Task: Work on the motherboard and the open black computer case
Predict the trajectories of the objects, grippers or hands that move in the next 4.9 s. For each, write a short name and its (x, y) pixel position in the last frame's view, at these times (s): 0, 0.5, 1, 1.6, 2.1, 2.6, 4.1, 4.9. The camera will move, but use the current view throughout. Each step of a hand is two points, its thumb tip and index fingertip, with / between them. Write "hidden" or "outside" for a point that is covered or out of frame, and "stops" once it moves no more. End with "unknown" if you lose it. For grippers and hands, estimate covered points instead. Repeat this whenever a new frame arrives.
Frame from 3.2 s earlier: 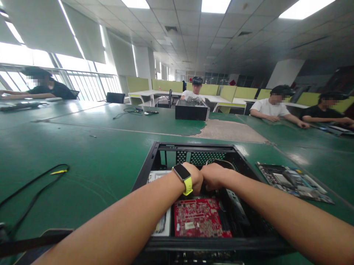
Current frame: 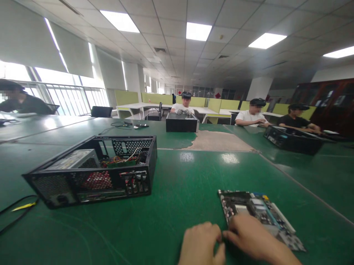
dark motherboard: (257, 217) (208, 248) (215, 251) stops
left hand: (213, 239)/(214, 234) (181, 230)/(186, 225) (178, 228)/(183, 226) (177, 229)/(182, 227) (176, 230)/(181, 229) (173, 229)/(177, 229) (173, 231)/(177, 234) (173, 229)/(178, 232)
right hand: (225, 233)/(232, 238) (208, 246)/(199, 231) (219, 222)/(216, 224) (220, 221)/(216, 222) (219, 218)/(213, 221) (219, 220)/(214, 222) (215, 220)/(211, 223) (217, 219)/(214, 224)

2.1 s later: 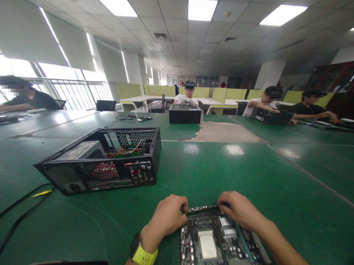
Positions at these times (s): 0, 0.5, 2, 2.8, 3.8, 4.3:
left hand: (181, 217)/(186, 215) (178, 215)/(182, 215) (178, 217)/(182, 220) (178, 215)/(183, 218) (181, 202)/(176, 205) (181, 202)/(177, 204)

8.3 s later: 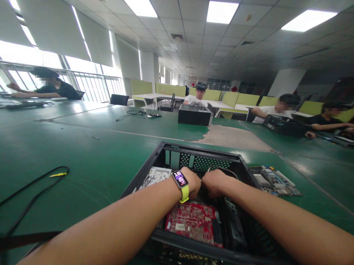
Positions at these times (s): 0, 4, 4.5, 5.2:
dark motherboard: (273, 180) (211, 230) stops
left hand: (192, 200)/(193, 192) (184, 212)/(186, 201) (178, 212)/(182, 210) (178, 210)/(181, 211)
right hand: (213, 196)/(208, 188) (212, 227)/(208, 208) (213, 221)/(207, 204) (218, 215)/(214, 202)

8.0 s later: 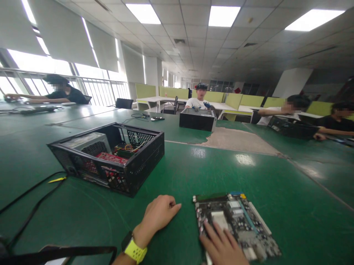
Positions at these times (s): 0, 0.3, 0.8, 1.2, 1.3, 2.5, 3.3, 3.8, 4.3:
open black computer case: (111, 157) (111, 157) (111, 157) (111, 157) (107, 153) (206, 213) stops
dark motherboard: hidden (265, 186) (271, 188) (282, 193) (281, 192) (292, 194) stops
left hand: (180, 205)/(174, 213) (180, 205)/(174, 213) (178, 195)/(177, 196) (137, 168)/(130, 157) (137, 164)/(130, 156) (199, 206)/(202, 200) (204, 210)/(202, 204) unknown

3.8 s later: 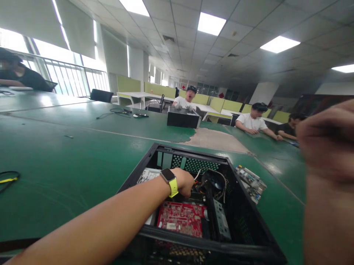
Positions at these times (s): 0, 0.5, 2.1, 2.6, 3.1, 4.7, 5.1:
dark motherboard: (251, 183) (251, 183) (243, 184) (236, 189) (188, 227) stops

